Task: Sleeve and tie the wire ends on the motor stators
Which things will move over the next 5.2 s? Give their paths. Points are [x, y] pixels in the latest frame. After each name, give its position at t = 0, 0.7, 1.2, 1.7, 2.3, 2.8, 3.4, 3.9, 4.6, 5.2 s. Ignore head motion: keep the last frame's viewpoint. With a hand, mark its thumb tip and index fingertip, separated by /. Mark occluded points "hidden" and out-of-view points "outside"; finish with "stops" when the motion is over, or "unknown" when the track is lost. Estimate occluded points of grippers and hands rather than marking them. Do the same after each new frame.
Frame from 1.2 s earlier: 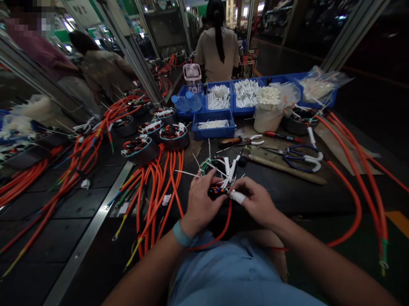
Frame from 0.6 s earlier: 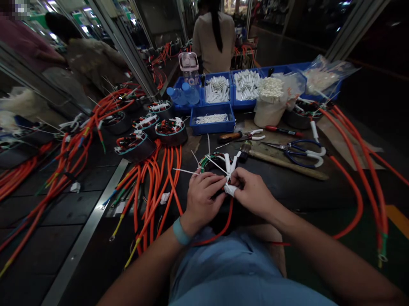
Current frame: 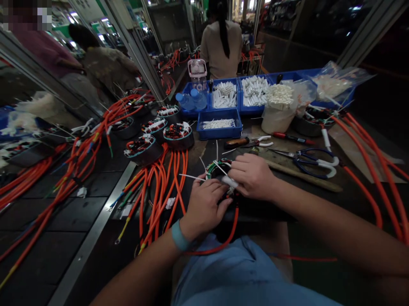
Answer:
white insulating sleeve: hidden hidden hidden hidden hidden [256, 130] [256, 150] [228, 193] [223, 194] [224, 190]
left hand: [231, 198]/[231, 192] [242, 205]/[230, 187] [218, 204]/[223, 183] [229, 194]/[224, 191] [232, 200]/[227, 195] [223, 195]/[224, 191] [227, 202]/[229, 185] [228, 206]/[225, 189] [226, 204]/[229, 190] [229, 197]/[224, 193]
right hand: [226, 179]/[233, 180] [230, 170]/[227, 171] [249, 201]/[235, 195] [235, 176]/[229, 181] [232, 186]/[229, 187] [258, 131]/[252, 130] [257, 145]/[250, 135] [243, 190]/[231, 193] [235, 200]/[227, 200] [239, 188]/[229, 194]

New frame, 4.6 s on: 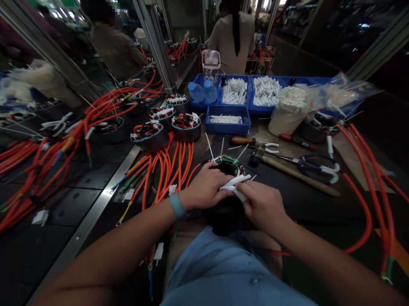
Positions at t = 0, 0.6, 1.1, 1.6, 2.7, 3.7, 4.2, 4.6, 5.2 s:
left hand: [235, 196]/[238, 183] [237, 189]/[231, 186] [232, 192]/[227, 190] [232, 193]/[236, 180] [235, 191]/[234, 185] [232, 190]/[237, 179] [235, 191]/[236, 177] [235, 189]/[232, 185] [232, 188]/[232, 184]
right hand: [243, 193]/[235, 192] [247, 182]/[237, 187] [239, 180]/[240, 186] [260, 177]/[248, 175] [246, 187]/[240, 188] [245, 188]/[240, 189] [245, 191]/[235, 182] [241, 191]/[239, 189] [249, 166]/[244, 168]

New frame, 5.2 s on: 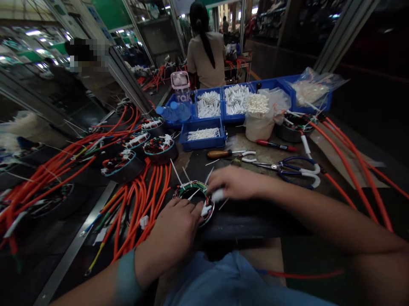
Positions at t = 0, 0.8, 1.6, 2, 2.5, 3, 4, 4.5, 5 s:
white cable tie: hidden [222, 242] [207, 217] [208, 220] [209, 222] [206, 208] hidden hidden hidden
left hand: [200, 216]/[203, 210] [204, 218]/[204, 209] [202, 219]/[207, 205] [199, 221]/[210, 212] [201, 222]/[210, 212] [199, 221]/[210, 212] [199, 224]/[196, 222] [195, 221]/[200, 204] [194, 225]/[196, 202]
right hand: [214, 190]/[209, 193] [256, 279]/[233, 270] [211, 227]/[205, 222] [207, 234]/[212, 220] [204, 241]/[215, 224] [208, 222]/[211, 225] [200, 205]/[204, 208] [220, 171]/[216, 167] [263, 105]/[261, 102]

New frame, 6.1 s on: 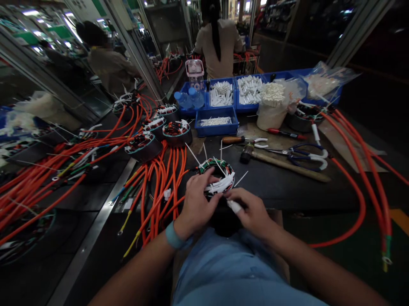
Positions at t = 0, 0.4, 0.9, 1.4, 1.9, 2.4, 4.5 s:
wooden-handled mallet: [282, 165] [282, 165] [282, 165] [282, 165] [282, 165] [282, 165] [266, 162]
white cable tie: [228, 198] [227, 193] [225, 190] [226, 181] hidden hidden hidden
left hand: [221, 192]/[220, 171] [221, 192]/[225, 183] [221, 192]/[225, 183] [219, 193]/[225, 183] [221, 193]/[220, 188] [226, 192]/[218, 189] [215, 197]/[203, 173]
right hand: [235, 205]/[230, 203] [229, 200]/[231, 195] [229, 199]/[234, 195] [225, 188]/[227, 189] [218, 174]/[221, 175] [217, 176]/[220, 179] [252, 174]/[248, 171]

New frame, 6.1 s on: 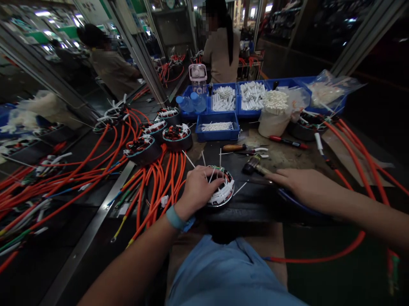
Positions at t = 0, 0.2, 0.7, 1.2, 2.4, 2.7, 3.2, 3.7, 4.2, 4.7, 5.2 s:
motor stator with orange cables: [217, 187] [217, 187] [214, 187] [214, 187] [214, 187] [214, 187] [214, 187] [214, 187] [211, 185] [210, 171] [207, 173]
large blue-handled scissors: [291, 194] [261, 184] [252, 177] [243, 169] [256, 186] [250, 187] [242, 193] [292, 164] [300, 165] stops
bunch of white cable tie tails: [212, 176] [211, 179] [220, 159] [205, 156] [200, 198] [213, 181] [194, 186] [186, 142] hidden hidden hidden
left hand: [224, 178]/[224, 178] [225, 179]/[226, 179] [220, 164]/[224, 158] [205, 165]/[209, 158] [207, 201]/[205, 197] [220, 183]/[219, 188] [206, 181]/[205, 189] [192, 139]/[195, 142] [196, 151]/[200, 161] [208, 260]/[201, 233] [214, 249]/[219, 245]
right hand: [282, 184]/[267, 178] [261, 177]/[254, 178] [255, 175]/[247, 171] [244, 166]/[238, 162] [264, 179]/[251, 178] [254, 179]/[251, 181] [243, 186]/[237, 185] [295, 169]/[293, 157] [219, 214]/[205, 182] [217, 222]/[216, 207] [208, 187]/[195, 182]

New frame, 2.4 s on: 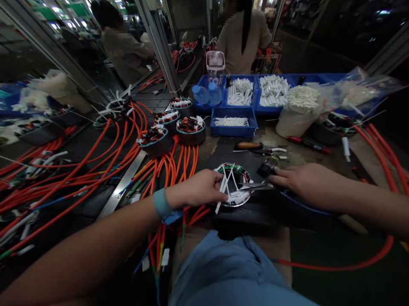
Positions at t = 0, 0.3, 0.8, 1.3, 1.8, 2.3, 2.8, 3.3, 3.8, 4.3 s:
motor stator with orange cables: [231, 186] [231, 186] [231, 186] [231, 186] [229, 183] [222, 168] [222, 169] [222, 170] [221, 175] [238, 182]
large blue-handled scissors: [278, 189] [273, 190] [262, 195] [314, 168] [321, 170] stops
bunch of white cable tie tails: [220, 197] [235, 180] [218, 184] [208, 136] hidden hidden hidden hidden hidden hidden
left hand: [228, 200]/[225, 196] [243, 183]/[242, 188] [232, 180]/[228, 188] [215, 133]/[217, 137] [214, 146]/[216, 156] [218, 257]/[211, 229] [225, 247]/[229, 243] [225, 250]/[227, 244] outside [218, 299]/[231, 288]
right hand: [287, 182]/[271, 180] [277, 182]/[272, 183] [262, 188]/[255, 186] [316, 173]/[315, 161] [237, 214]/[225, 180] [235, 223]/[232, 206] [225, 185]/[211, 179] [233, 190]/[213, 182] [247, 296]/[231, 263] outside/[332, 299]

